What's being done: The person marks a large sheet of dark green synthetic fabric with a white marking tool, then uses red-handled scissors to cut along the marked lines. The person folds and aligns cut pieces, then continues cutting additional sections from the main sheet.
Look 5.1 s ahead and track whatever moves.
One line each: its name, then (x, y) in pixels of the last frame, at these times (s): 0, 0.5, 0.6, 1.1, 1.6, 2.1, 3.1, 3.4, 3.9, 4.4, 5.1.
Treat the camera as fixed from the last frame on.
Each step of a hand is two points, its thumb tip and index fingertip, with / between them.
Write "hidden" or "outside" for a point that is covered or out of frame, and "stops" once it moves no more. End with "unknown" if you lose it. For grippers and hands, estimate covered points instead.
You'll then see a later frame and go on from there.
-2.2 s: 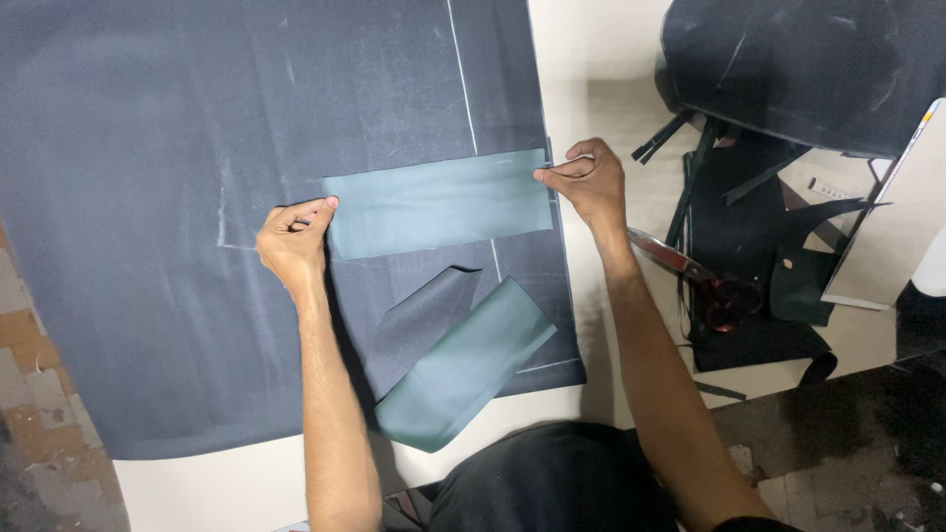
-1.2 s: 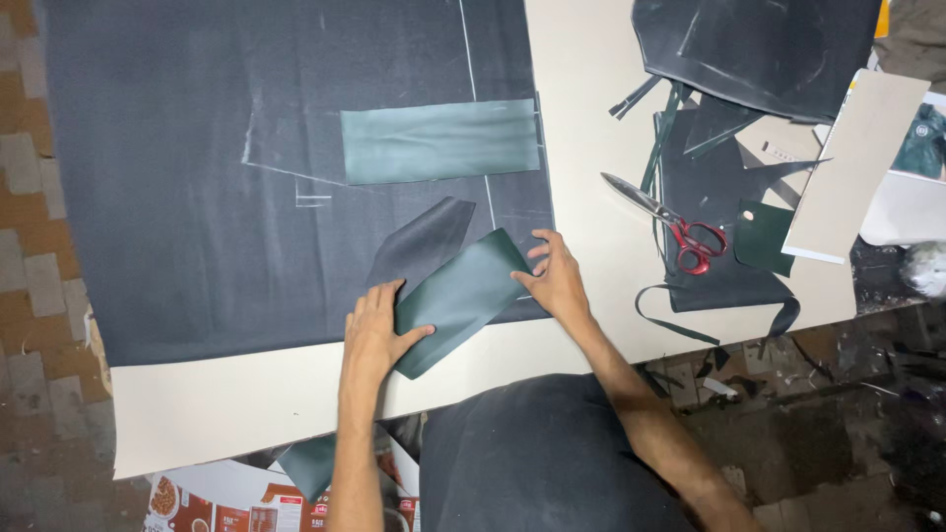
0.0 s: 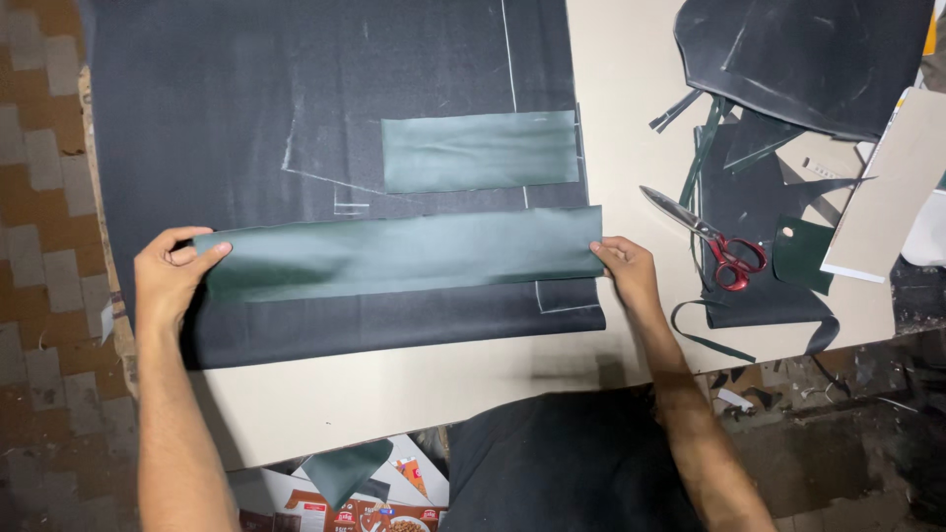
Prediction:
long green fabric strip: (402, 253) (407, 254) (405, 252) (398, 238) (393, 241) (391, 238) (483, 217) (481, 219) (481, 220) (485, 221) (491, 219)
left hand: (227, 246)/(210, 230) (238, 248)/(231, 274) (235, 250)/(231, 266) (223, 242)/(216, 247) (219, 245)/(210, 250) (214, 237)/(208, 245) (426, 236)/(387, 218) (411, 227)/(388, 225) (392, 224)/(392, 224) (403, 228)/(386, 223) (405, 220)/(387, 222)
right hand: (593, 244)/(592, 245) (600, 227)/(597, 230) (598, 227)/(596, 229) (589, 210)/(598, 212) (580, 209)/(592, 214) (578, 209)/(591, 215) (557, 214)/(593, 211) (552, 223)/(592, 208) (546, 230)/(567, 214) (543, 228)/(565, 202) (572, 224)/(592, 214)

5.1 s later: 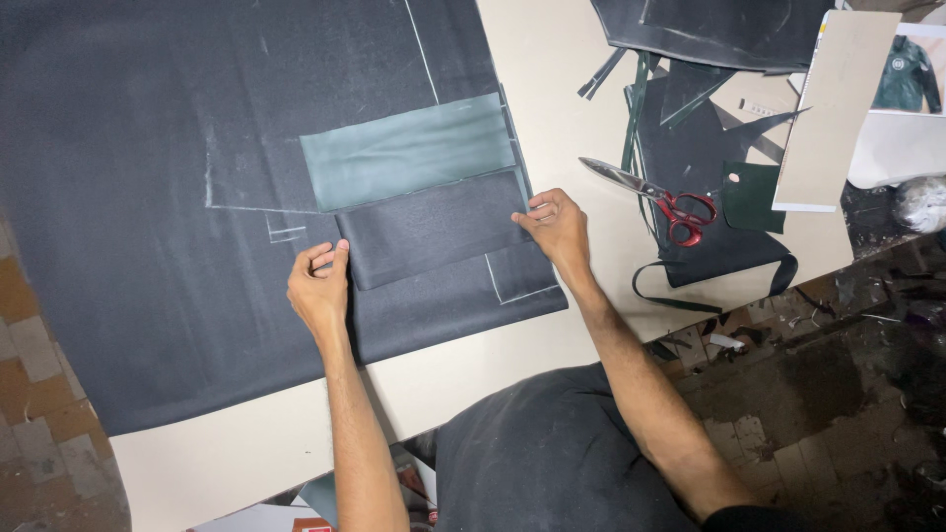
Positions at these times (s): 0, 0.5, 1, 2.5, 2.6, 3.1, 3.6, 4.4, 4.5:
long green fabric strip: (432, 228) (428, 228) (430, 227) (404, 160) (403, 161) (422, 158) (538, 113) (548, 88) (548, 88)
left hand: (344, 243)/(327, 248) (349, 245)/(339, 250) (344, 242)/(339, 246) (320, 177)/(292, 170) (324, 179)/(301, 174) (326, 147)/(284, 126) (499, 33)/outside (511, 293)/(499, 268) (518, 309)/(508, 289)
right hand: (515, 218)/(533, 205) (517, 214)/(532, 205) (515, 218)/(528, 205) (493, 157)/(509, 140) (493, 160)/(503, 149) (503, 182)/(514, 172) (539, 208)/(541, 213) (694, 263)/(703, 259) (706, 262)/(736, 251)

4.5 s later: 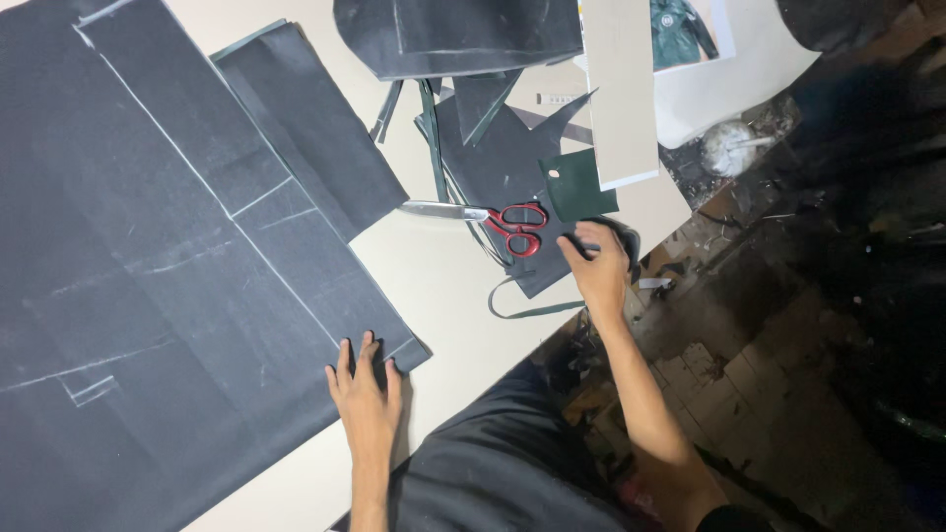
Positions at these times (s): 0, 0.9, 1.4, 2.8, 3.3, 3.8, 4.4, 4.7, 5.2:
large jagged green fabric offcut: (507, 166) (592, 208) (659, 289) (375, 323) (357, 321) (321, 353) (314, 343) (323, 340) (357, 317)
red-handled scissors: (483, 216) (483, 216) (483, 216) (483, 216) (483, 216) (483, 216) (483, 216) (528, 181) (562, 181)
left hand: (388, 361)/(372, 344) (398, 362)/(385, 339) (533, 372)/(485, 300) (363, 408)/(320, 389) (178, 479)/(157, 469) outside (377, 383)/(373, 373) (476, 352)/(469, 343) (560, 307)/(535, 301)
right hand: (555, 245)/(578, 225) (669, 171)/(662, 161) (772, 159)/(781, 123) (347, 391)/(356, 385) (544, 165)/(543, 151) (571, 136)/(573, 121) (540, 218)/(526, 203) (549, 183)/(537, 168) (582, 189)/(571, 163)

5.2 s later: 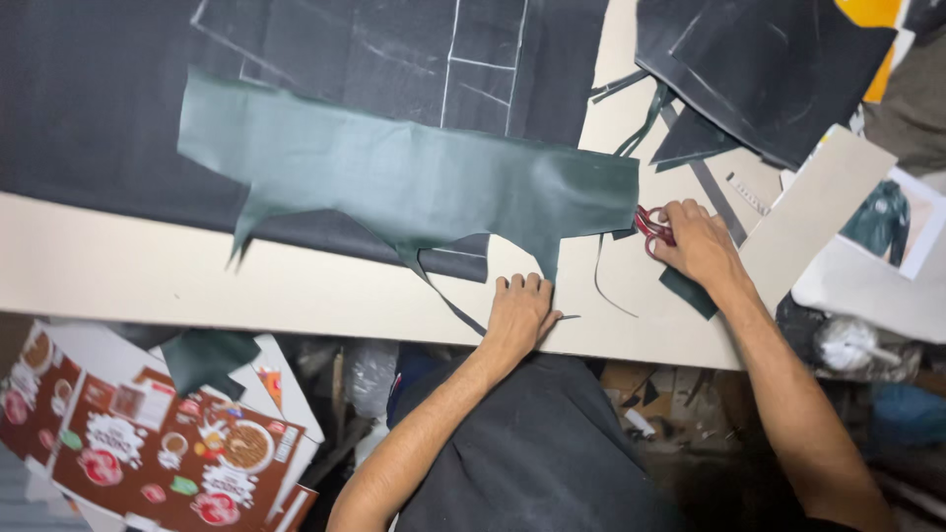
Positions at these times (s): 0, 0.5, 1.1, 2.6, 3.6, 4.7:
large jagged green fabric offcut: (414, 177) (470, 193) (489, 193) (482, 204) (472, 202) (384, 178)
red-handled scissors: (650, 225) (809, 178) (701, 232) (582, 286) (509, 282) (346, 284)
left hand: (558, 316)/(544, 295) (576, 310)/(575, 286) (594, 305)/(589, 292) (478, 333)/(469, 329) (466, 346)/(457, 343) (225, 257)/(213, 257)
right hand: (655, 248)/(666, 222) (851, 182)/(839, 177) (724, 218)/(731, 226) (602, 261)/(613, 283) (518, 274)/(544, 282) (374, 277)/(407, 300)

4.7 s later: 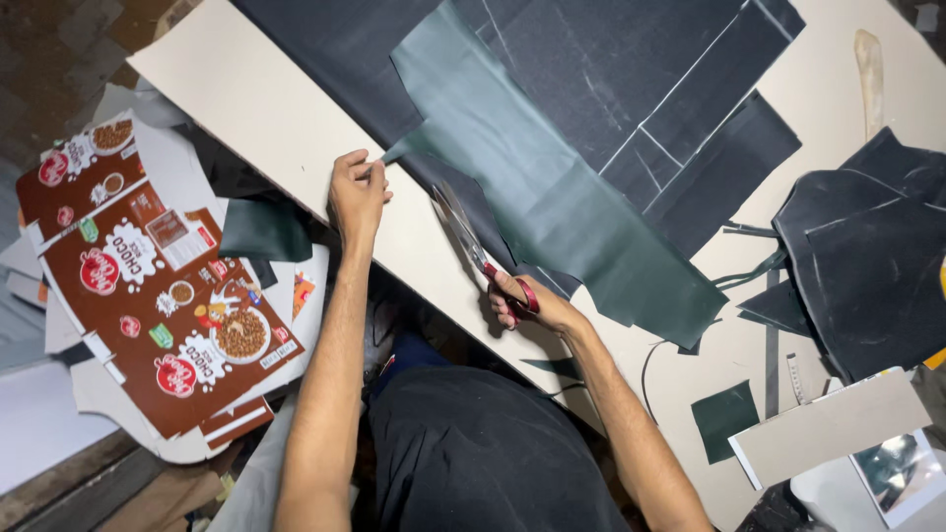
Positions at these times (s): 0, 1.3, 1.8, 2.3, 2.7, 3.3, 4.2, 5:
large jagged green fabric offcut: (547, 192) (548, 194) (560, 177) (556, 159) (555, 165) (618, 184) (551, 163) (781, 365)
red-handled scissors: (483, 262) (449, 218) (681, 338) (756, 392) (752, 384) stops
triangular green fabric scrap: (406, 145) (398, 162) (293, 142) (308, 112) stops
left hand: (377, 164)/(364, 155) (365, 181)/(346, 168) (342, 188)/(331, 168) (579, 241)/(597, 200) (579, 241)/(594, 200) (489, 226)/(487, 227) (473, 206)/(458, 212) (473, 200)/(455, 208)
right hand: (497, 270)/(504, 306) (459, 231)/(471, 264) (654, 356)/(640, 370) (733, 398)/(743, 405) (709, 298)/(721, 311) (743, 228)/(778, 223) (640, 207)/(656, 209) (785, 452)/(789, 465)

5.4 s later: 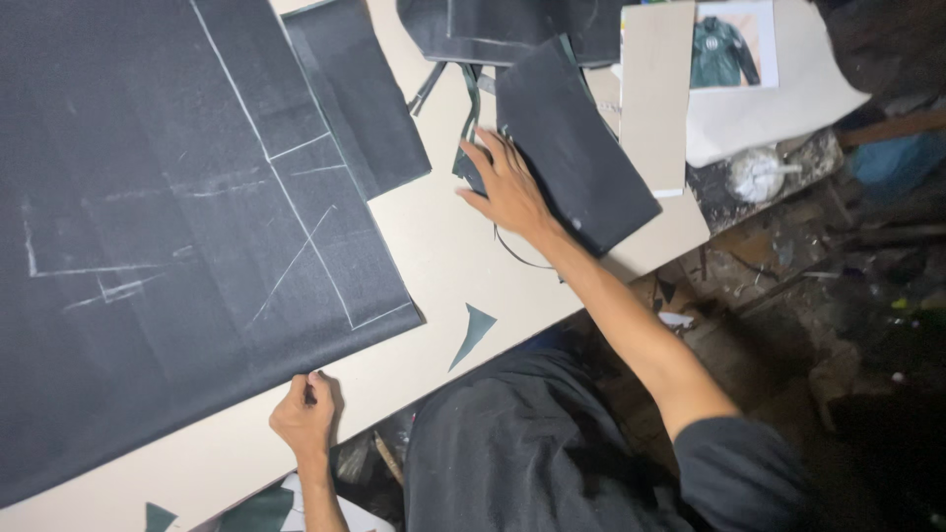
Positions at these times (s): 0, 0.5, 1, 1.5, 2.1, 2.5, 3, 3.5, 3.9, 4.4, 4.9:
large jagged green fabric offcut: (573, 148) (573, 148) (573, 148) (568, 167) (486, 135) (468, 115) stops
small dark green fabric square: (606, 187) (606, 187) (606, 187) (606, 187) (606, 187) (606, 187) (562, 188) (603, 172) (700, 140) hidden hidden
triangular green fabric scrap: (473, 331) (461, 389) hidden hidden hidden hidden hidden hidden hidden hidden hidden
narrow dark fabric trimmings: (470, 160) (410, 270) (426, 336) hidden hidden hidden hidden hidden hidden hidden hidden
left hand: (314, 374)/(314, 386) (354, 417)/(351, 413) (424, 403)/(417, 397) (485, 275)/(460, 243) (496, 268)/(471, 236) (497, 267)/(471, 234) unknown
right hand: (461, 193)/(466, 145) (432, 341)/(416, 304) (459, 367)/(440, 333) (605, 192)/(625, 158) (514, 99)/(515, 58) (614, 218)/(625, 198) (567, 215)/(570, 194) (613, 173)/(613, 171) (733, 143)/(723, 135) (555, 216)/(589, 171) (580, 138)/(596, 107)

